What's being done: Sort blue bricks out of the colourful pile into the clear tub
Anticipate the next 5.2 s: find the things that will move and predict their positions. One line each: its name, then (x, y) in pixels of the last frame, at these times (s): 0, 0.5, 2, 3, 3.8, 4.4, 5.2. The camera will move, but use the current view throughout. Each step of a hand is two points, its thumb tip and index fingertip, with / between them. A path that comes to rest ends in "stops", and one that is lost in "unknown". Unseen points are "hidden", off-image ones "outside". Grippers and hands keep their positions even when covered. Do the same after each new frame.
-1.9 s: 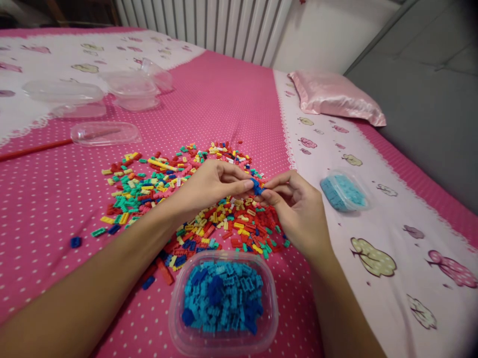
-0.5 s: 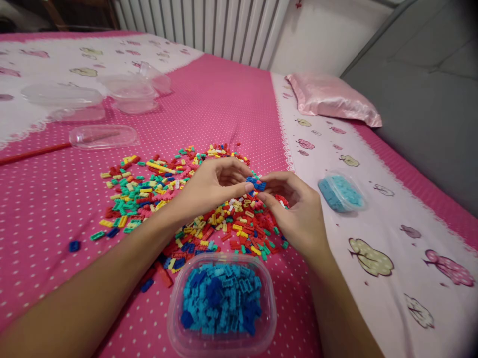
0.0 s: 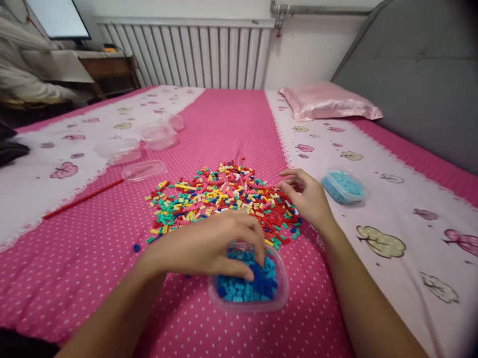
dark blue brick stack: hidden hidden hidden hidden (300, 222) (290, 222) (274, 223)
left hand: (254, 272)/(261, 269) (223, 304)/(252, 297) (267, 199)/(271, 203) (260, 212)/(265, 215) (271, 209)/(274, 212) (273, 214)/(275, 214) (274, 224)/(278, 222)
right hand: (280, 183)/(278, 176) (309, 224)/(299, 217) (297, 228)/(284, 220) (297, 230)/(283, 224) (304, 227)/(293, 222) (275, 218)/(271, 204) (274, 228)/(278, 206)

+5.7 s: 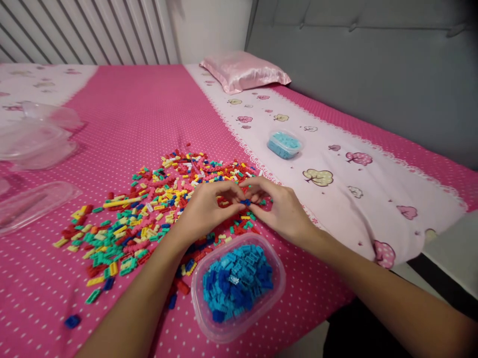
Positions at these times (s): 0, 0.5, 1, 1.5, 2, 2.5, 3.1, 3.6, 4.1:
dark blue brick stack: (246, 202) (247, 207) (244, 207) (237, 198) (231, 189) (225, 200) (235, 207) stops
left hand: (246, 207)/(245, 205) (245, 207)/(250, 208) (244, 213)/(242, 209) (225, 186)/(228, 186) (228, 192)/(231, 188) (228, 205)/(228, 203) (238, 212)/(237, 210) (241, 214)/(234, 213) (241, 214)/(233, 214)
right hand: (252, 204)/(239, 190) (248, 211)/(247, 206) (243, 215)/(247, 210) (255, 176)/(252, 170) (255, 183)/(253, 185) (244, 210)/(241, 207) (240, 207)/(240, 208) (241, 207)/(245, 211) (244, 207)/(245, 213)

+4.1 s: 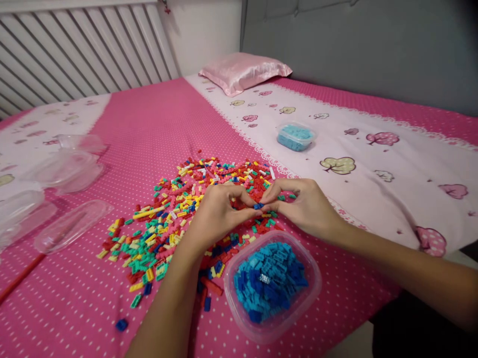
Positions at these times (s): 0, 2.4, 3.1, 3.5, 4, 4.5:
dark blue brick stack: (258, 206) (212, 186) (210, 185) (200, 180) (247, 204) (253, 193)
left hand: (263, 211)/(254, 212) (215, 192)/(214, 194) (214, 191)/(211, 188) (205, 184)/(200, 180) (250, 208)/(256, 206) (256, 197)/(249, 196)
right hand: (264, 204)/(266, 209) (246, 319)/(230, 317) (210, 296)/(210, 295) (205, 279)/(208, 282) (264, 201)/(265, 197) (264, 197)/(260, 189)

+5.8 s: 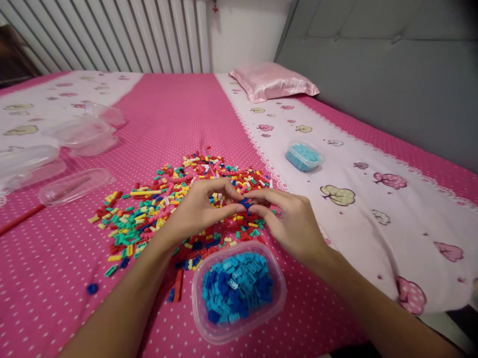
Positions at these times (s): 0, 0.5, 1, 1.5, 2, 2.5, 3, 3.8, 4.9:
dark blue brick stack: (246, 204) (244, 199) (243, 199) (242, 200) (242, 204) (207, 182) (173, 162) (221, 194) (245, 200)
left hand: (246, 208)/(241, 203) (249, 205)/(243, 200) (248, 208)/(245, 195) (247, 205)/(245, 195) (252, 211)/(235, 205) (214, 189)/(209, 180) (180, 166)/(171, 159) (219, 201)/(224, 189) (242, 205)/(246, 195)
right hand: (252, 205)/(243, 198) (250, 201)/(244, 196) (248, 203)/(249, 200) (249, 202)/(246, 203) (252, 205)/(245, 207) (264, 196)/(258, 190) (182, 261)/(181, 279) (249, 208)/(244, 204) (254, 200)/(246, 199)

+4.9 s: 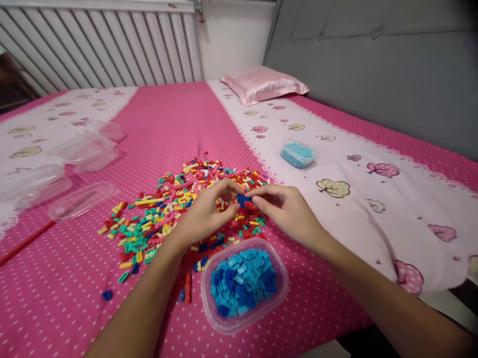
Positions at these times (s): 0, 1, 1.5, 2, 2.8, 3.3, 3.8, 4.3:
dark blue brick stack: (243, 200) (244, 202) (245, 202) (246, 204) (246, 209) (246, 207) (246, 205) (249, 204)
left hand: (240, 205)/(244, 195) (246, 209)/(250, 199) (247, 208)/(253, 195) (248, 211)/(255, 192) (248, 214)/(244, 207) (250, 213)/(244, 204) stops

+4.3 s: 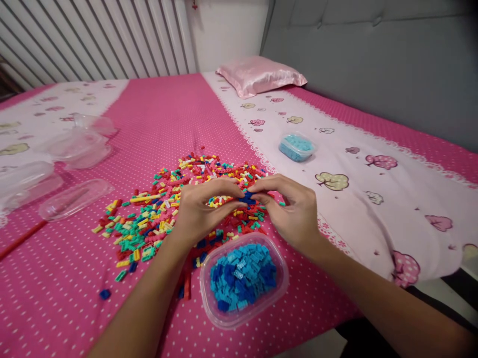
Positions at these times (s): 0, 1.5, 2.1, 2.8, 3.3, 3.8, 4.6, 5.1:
dark blue brick stack: (248, 199) (245, 193) (240, 196) (240, 197) (242, 192) (240, 194) (190, 173) (195, 176)
single dark blue brick: (181, 291) (181, 291) (181, 291) (181, 291) (181, 291) (181, 291) (181, 291) (214, 242)
left hand: (249, 204)/(244, 199) (242, 202)/(246, 182) (239, 202)/(241, 191) (243, 191)/(236, 183) (237, 181)/(241, 185) (246, 199)/(243, 185) (189, 173)/(188, 170) (194, 175)/(194, 171)
right hand: (257, 190)/(248, 194) (247, 193)/(250, 191) (242, 199)/(245, 200) (245, 200)/(244, 196) (244, 198)/(246, 193) (241, 201)/(242, 196) (173, 289)/(176, 298) (176, 296)/(181, 306)

